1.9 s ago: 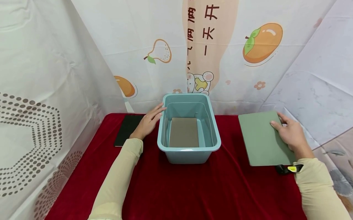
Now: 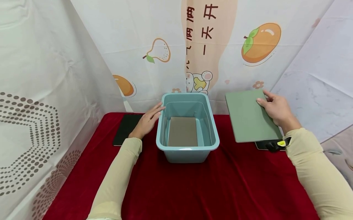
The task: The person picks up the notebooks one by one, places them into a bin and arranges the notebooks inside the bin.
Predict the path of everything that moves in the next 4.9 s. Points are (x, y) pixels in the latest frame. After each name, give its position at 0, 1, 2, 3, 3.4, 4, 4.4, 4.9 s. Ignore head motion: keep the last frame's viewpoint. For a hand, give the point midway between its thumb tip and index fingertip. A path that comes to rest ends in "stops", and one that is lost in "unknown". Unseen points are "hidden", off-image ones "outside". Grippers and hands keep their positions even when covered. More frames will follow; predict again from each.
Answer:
green notebook: (252, 116) (236, 108) (219, 105) (204, 105) (198, 107) (191, 111) (188, 112) (186, 114)
right hand: (261, 93) (247, 85) (229, 85) (214, 86) (208, 88) (202, 93) (200, 94) (197, 96)

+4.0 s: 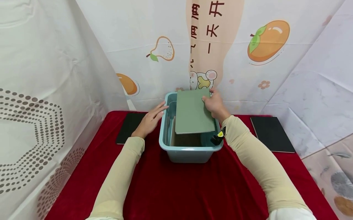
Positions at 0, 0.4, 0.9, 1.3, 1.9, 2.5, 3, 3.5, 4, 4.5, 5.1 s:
green notebook: (195, 111) (192, 112) (190, 114) (189, 114) (187, 116) (187, 119) (187, 123) (186, 125) (184, 127) stops
right hand: (206, 92) (205, 93) (201, 96) (201, 97) (200, 99) (200, 101) (198, 103) (198, 105) (194, 107) (196, 111) (195, 113)

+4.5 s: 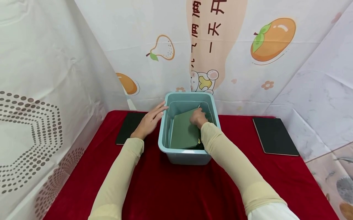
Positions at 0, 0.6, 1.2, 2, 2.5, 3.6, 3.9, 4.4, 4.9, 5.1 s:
right hand: (197, 112) (195, 114) (195, 115) (194, 113) (190, 112) (183, 100) (184, 97) (187, 95) (190, 97) (193, 98)

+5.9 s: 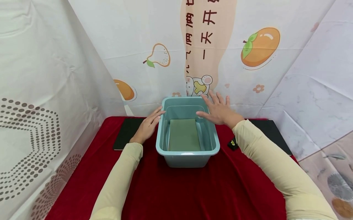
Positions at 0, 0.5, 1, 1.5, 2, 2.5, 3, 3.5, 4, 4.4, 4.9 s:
right hand: (199, 103) (208, 104) (217, 107) (226, 111) (234, 116) (240, 124) (248, 129) (259, 133) (267, 137) (271, 139) (274, 141)

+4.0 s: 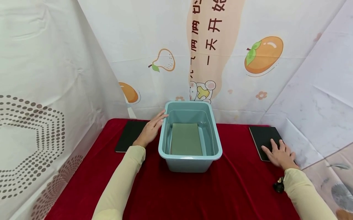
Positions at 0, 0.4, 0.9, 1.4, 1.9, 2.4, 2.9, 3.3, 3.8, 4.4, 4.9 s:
black notebook: (269, 142) (269, 142) (269, 142) (270, 142) (270, 141) (271, 141) (271, 140) (273, 138) (273, 139) (268, 138) (267, 131)
right hand: (269, 144) (273, 146) (276, 147) (276, 147) (277, 146) (280, 147) (280, 144) (280, 140) (282, 137) (281, 135) (281, 131)

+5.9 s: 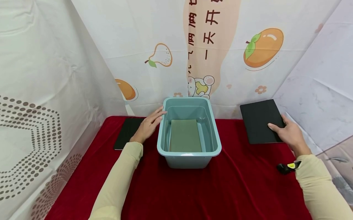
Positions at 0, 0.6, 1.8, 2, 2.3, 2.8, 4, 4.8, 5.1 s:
black notebook: (263, 122) (260, 118) (256, 110) (254, 109) (252, 107) (248, 104) (228, 101) (210, 105) (205, 111)
right hand: (279, 118) (276, 113) (273, 105) (271, 103) (268, 101) (264, 98) (240, 95) (221, 100) (216, 102)

